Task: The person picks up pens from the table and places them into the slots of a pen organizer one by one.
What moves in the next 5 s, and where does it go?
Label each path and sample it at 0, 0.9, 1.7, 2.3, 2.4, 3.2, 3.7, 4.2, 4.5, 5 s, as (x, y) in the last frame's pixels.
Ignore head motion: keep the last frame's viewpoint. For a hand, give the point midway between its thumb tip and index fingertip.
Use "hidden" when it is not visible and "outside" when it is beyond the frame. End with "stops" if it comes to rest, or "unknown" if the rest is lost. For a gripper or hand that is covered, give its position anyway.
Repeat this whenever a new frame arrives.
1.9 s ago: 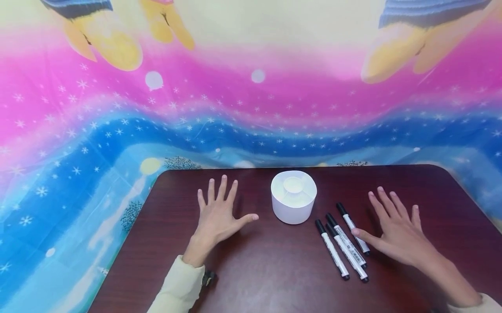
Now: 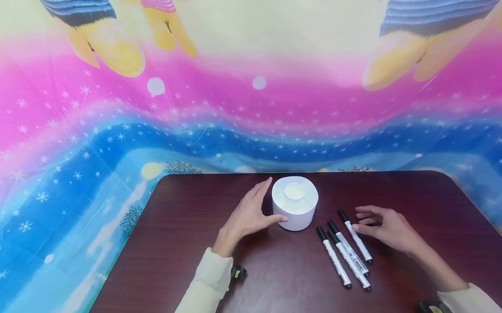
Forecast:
white marker with black cap: (355, 236) (357, 237) (350, 216) (340, 197) (339, 193) (330, 175) (321, 182) (316, 186) (308, 189) (298, 179)
right hand: (356, 219) (353, 226) (349, 207) (344, 187) (343, 184) (336, 169) (328, 174) (324, 177) (323, 177) (328, 176)

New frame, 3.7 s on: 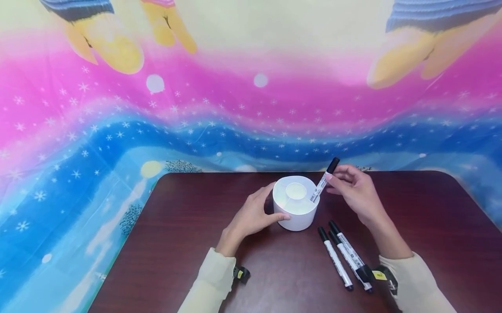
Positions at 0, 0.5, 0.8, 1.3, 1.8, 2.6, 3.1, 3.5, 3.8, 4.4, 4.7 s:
white marker with black cap: (323, 183) (318, 186) (309, 189) (299, 179) (285, 182) stops
white marker with black cap: (349, 249) (349, 249) (349, 249) (349, 249) (349, 249) (349, 249) (349, 249) (349, 249) (351, 250) (352, 237) (347, 222)
right hand: (330, 174) (326, 177) (325, 177) (330, 176) (343, 190) (349, 210) (351, 228) (350, 237) (347, 240) (352, 226) (348, 210)

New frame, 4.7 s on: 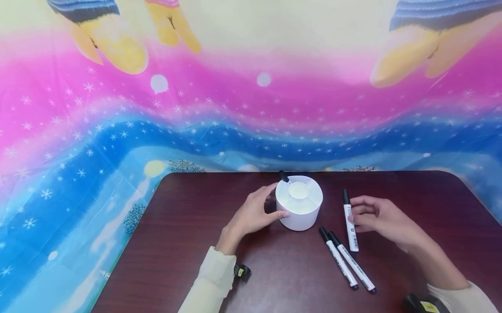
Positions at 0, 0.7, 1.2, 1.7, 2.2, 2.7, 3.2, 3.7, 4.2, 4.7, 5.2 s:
white marker with black cap: (287, 181) (287, 181) (287, 181) (287, 181) (287, 181) (287, 181) (287, 181) (281, 190) (283, 200) stops
white marker with black cap: (351, 222) (337, 186) (334, 175) (328, 179) (324, 184) (319, 189) (312, 188) (301, 178) (290, 178) stops
right hand: (351, 209) (344, 178) (340, 166) (334, 173) (329, 178) (325, 181) (333, 186) (347, 194) (348, 208) (353, 229) (354, 240)

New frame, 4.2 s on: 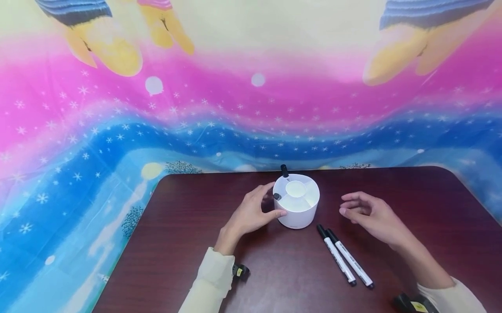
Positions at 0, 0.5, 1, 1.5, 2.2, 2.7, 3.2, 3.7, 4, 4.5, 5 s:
white marker with black cap: (350, 258) (350, 258) (350, 258) (350, 258) (350, 248) (344, 227) (336, 210) (330, 197) (329, 190) (328, 181) (326, 178)
right hand: (344, 206) (350, 225) (350, 237) (345, 249) (348, 239) (343, 214) (340, 199) (335, 187) (334, 181) (333, 174) (332, 170)

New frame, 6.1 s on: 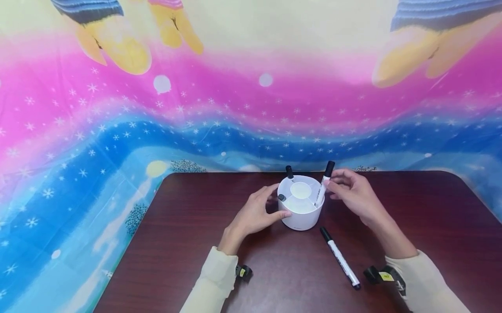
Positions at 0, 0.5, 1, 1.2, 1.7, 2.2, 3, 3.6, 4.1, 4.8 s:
white marker with black cap: (284, 201) (284, 201) (285, 202) (297, 209) (308, 209) stops
white marker with black cap: (291, 178) (291, 178) (290, 179) (282, 187) (283, 198) stops
white marker with black cap: (323, 186) (315, 192) (314, 190) (302, 178) (294, 180) stops
right hand: (329, 179) (329, 182) (339, 190) (344, 195) (348, 204) (347, 216) (343, 234) (339, 243) (332, 249) (335, 242)

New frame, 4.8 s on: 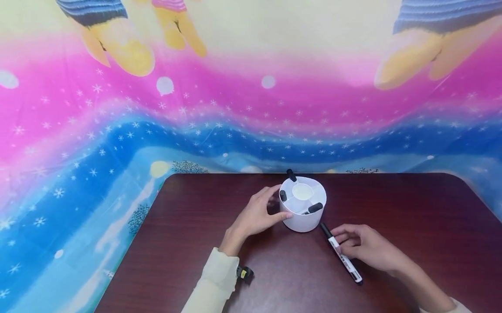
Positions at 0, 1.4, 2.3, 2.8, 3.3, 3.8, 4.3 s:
white marker with black cap: (341, 253) (340, 205) (340, 182) (337, 179) (333, 179) (328, 183) (326, 185)
right hand: (337, 244) (343, 194) (344, 176) (342, 172) (337, 174) (334, 180) (330, 181)

